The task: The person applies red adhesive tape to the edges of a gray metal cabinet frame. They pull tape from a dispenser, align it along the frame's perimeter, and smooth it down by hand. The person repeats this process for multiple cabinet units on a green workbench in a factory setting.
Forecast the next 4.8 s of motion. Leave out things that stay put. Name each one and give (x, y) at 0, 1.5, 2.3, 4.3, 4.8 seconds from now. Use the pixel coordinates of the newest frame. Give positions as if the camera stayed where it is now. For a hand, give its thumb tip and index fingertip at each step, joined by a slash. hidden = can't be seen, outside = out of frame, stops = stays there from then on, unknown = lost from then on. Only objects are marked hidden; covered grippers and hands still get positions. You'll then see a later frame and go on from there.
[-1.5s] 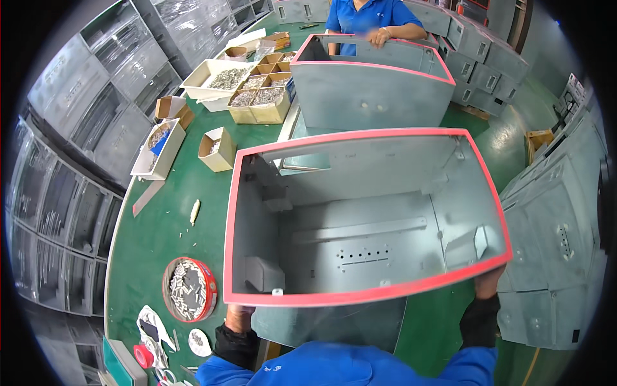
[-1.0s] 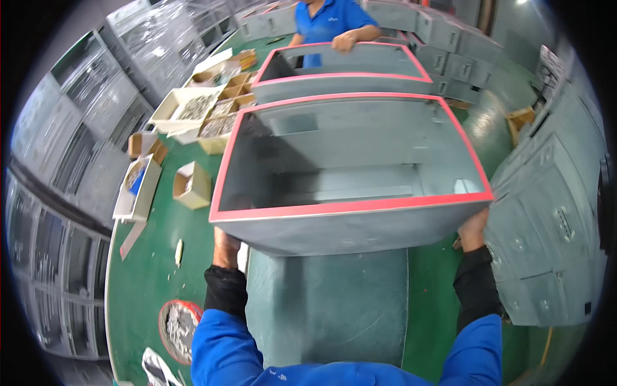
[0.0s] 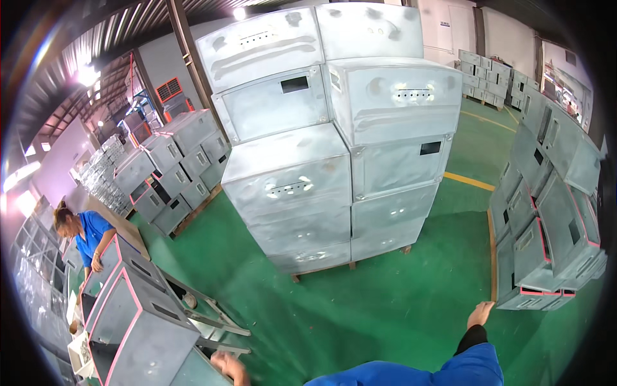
gray metal cabinet: (395, 101) (394, 94) (375, 148) outside outside
left hand: (231, 356)/(223, 356) (320, 75)/(316, 71) (285, 148)/(273, 153) outside outside
right hand: (482, 304)/(480, 301) (443, 71)/(438, 74) (446, 79)/(438, 76) (303, 354)/(299, 343) (275, 355)/(268, 346)

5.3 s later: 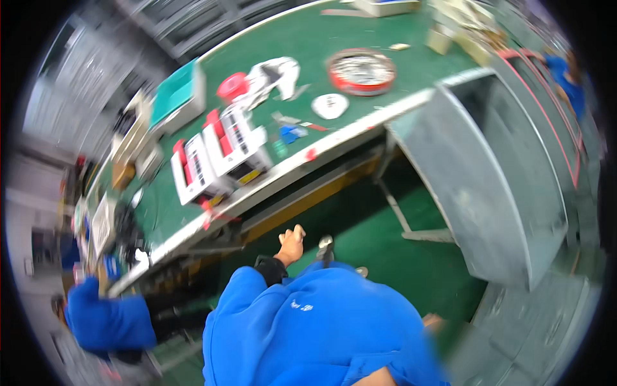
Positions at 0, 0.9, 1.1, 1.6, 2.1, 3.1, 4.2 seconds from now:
strip of red tape: hidden hidden hidden hidden hidden (256, 186) (265, 210)
left hand: (301, 237)/(304, 234) (274, 187)/(260, 164) (273, 179)/(257, 158) (274, 179)/(254, 161) (265, 180)/(246, 161) (255, 194)/(246, 190) (278, 234)/(269, 230)
right hand: (427, 318)/(430, 320) (390, 228)/(390, 229) (416, 230)/(416, 229) (420, 213)/(419, 213) (418, 208)/(418, 208) (411, 261)/(410, 262) (437, 269)/(435, 269)

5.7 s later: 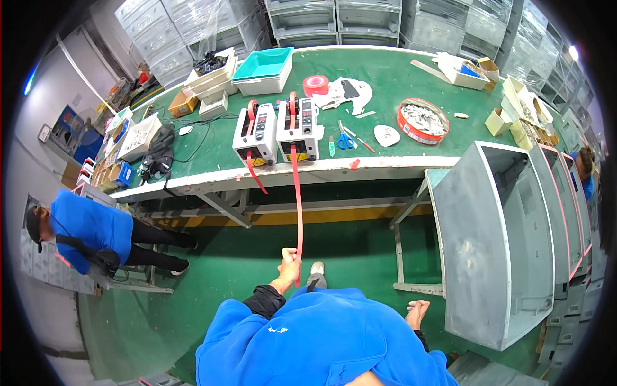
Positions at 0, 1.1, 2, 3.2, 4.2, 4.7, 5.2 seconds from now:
strip of red tape: (299, 212) (565, 157) (524, 226) (479, 171) stops
left hand: (299, 259)/(294, 251) (540, 133)/(549, 130) (522, 210)/(538, 205) (468, 159)/(469, 152) (469, 165)/(473, 157) stops
right hand: (419, 304)/(417, 302) (581, 190)/(584, 190) (519, 228)/(529, 223) (480, 179)/(483, 178) stops

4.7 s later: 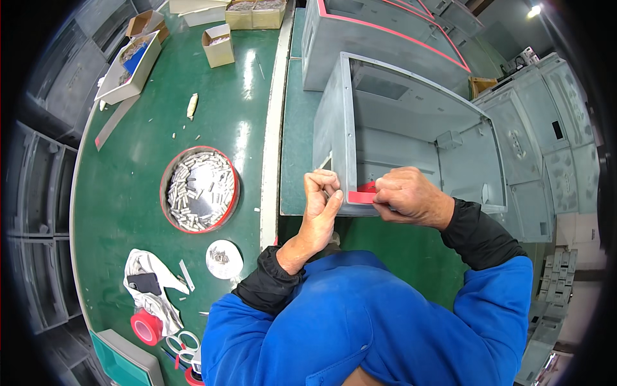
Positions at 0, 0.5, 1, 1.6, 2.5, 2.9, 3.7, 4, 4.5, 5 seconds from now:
gray metal cabinet: (407, 140) (406, 140) (407, 140) (406, 140) (412, 152) (408, 155) (417, 162) (418, 164) (415, 159) (428, 158)
strip of red tape: (365, 195) (365, 195) (365, 196) (365, 196) (411, 199) (428, 204) (416, 207) (414, 207) (426, 205) (442, 206)
left hand: (342, 195)/(332, 182) (340, 195)/(332, 182) (341, 193)/(332, 181) (342, 193)/(333, 180) (339, 194)/(329, 179) (326, 193)/(313, 179) (315, 193)/(297, 179) (315, 192)/(296, 179) (330, 221)/(321, 212) (402, 236)/(420, 223)
right hand: (380, 199)/(389, 201) (379, 200)/(388, 201) (379, 201)/(387, 202) (379, 202)/(386, 202) (441, 195)/(451, 194) (480, 201)/(489, 204) (472, 200)/(482, 207) (473, 201)/(481, 207) (474, 202)/(481, 207) (500, 207)/(505, 206)

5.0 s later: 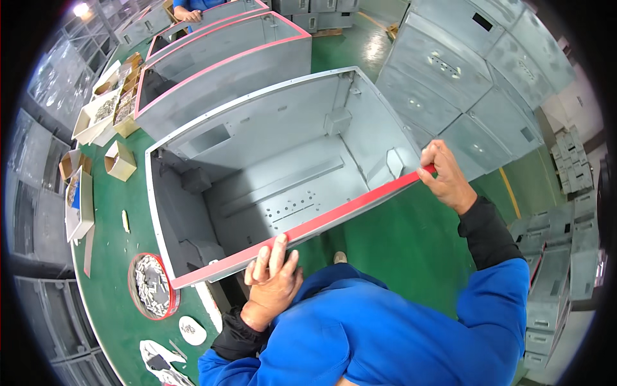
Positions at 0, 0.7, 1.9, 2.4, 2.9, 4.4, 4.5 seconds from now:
gray metal cabinet: (280, 179) (298, 174) (298, 171) (299, 166) (300, 172) (285, 184) (290, 186)
strip of red tape: (304, 230) (326, 221) (329, 219) (326, 211) (326, 211) (319, 238) (318, 241)
left hand: (295, 270)/(294, 256) (332, 250)/(341, 235) (367, 234)/(375, 218) (405, 233)/(414, 212) (344, 265)/(340, 248) (340, 238)/(320, 250) (349, 242)/(329, 253)
right hand: (419, 170)/(427, 165) (419, 177)/(428, 175) (416, 175)/(422, 174) (427, 204)/(431, 198) (413, 201)/(411, 196) (378, 98)/(372, 105) (385, 105)/(379, 108)

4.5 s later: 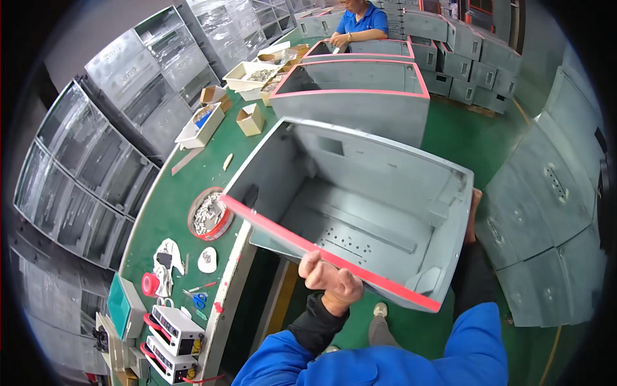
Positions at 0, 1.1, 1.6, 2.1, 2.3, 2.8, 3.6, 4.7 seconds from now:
gray metal cabinet: (352, 214) (384, 223) (354, 202) stops
strip of red tape: (328, 257) (331, 126) stops
left hand: (343, 270)/(321, 265) (307, 337)/(274, 327) (246, 264)/(233, 260) (200, 360)/(201, 369) (202, 383)/outside (204, 358)/(195, 361) (200, 331)/(182, 328) (228, 354)/(222, 355)
right hand: (470, 191)/(465, 193) (514, 237)/(511, 234) (497, 219)/(487, 207) (461, 276)/(461, 283) (439, 283)/(441, 289) (378, 299)/(380, 300) (396, 307)/(397, 308) (396, 283)/(396, 285)

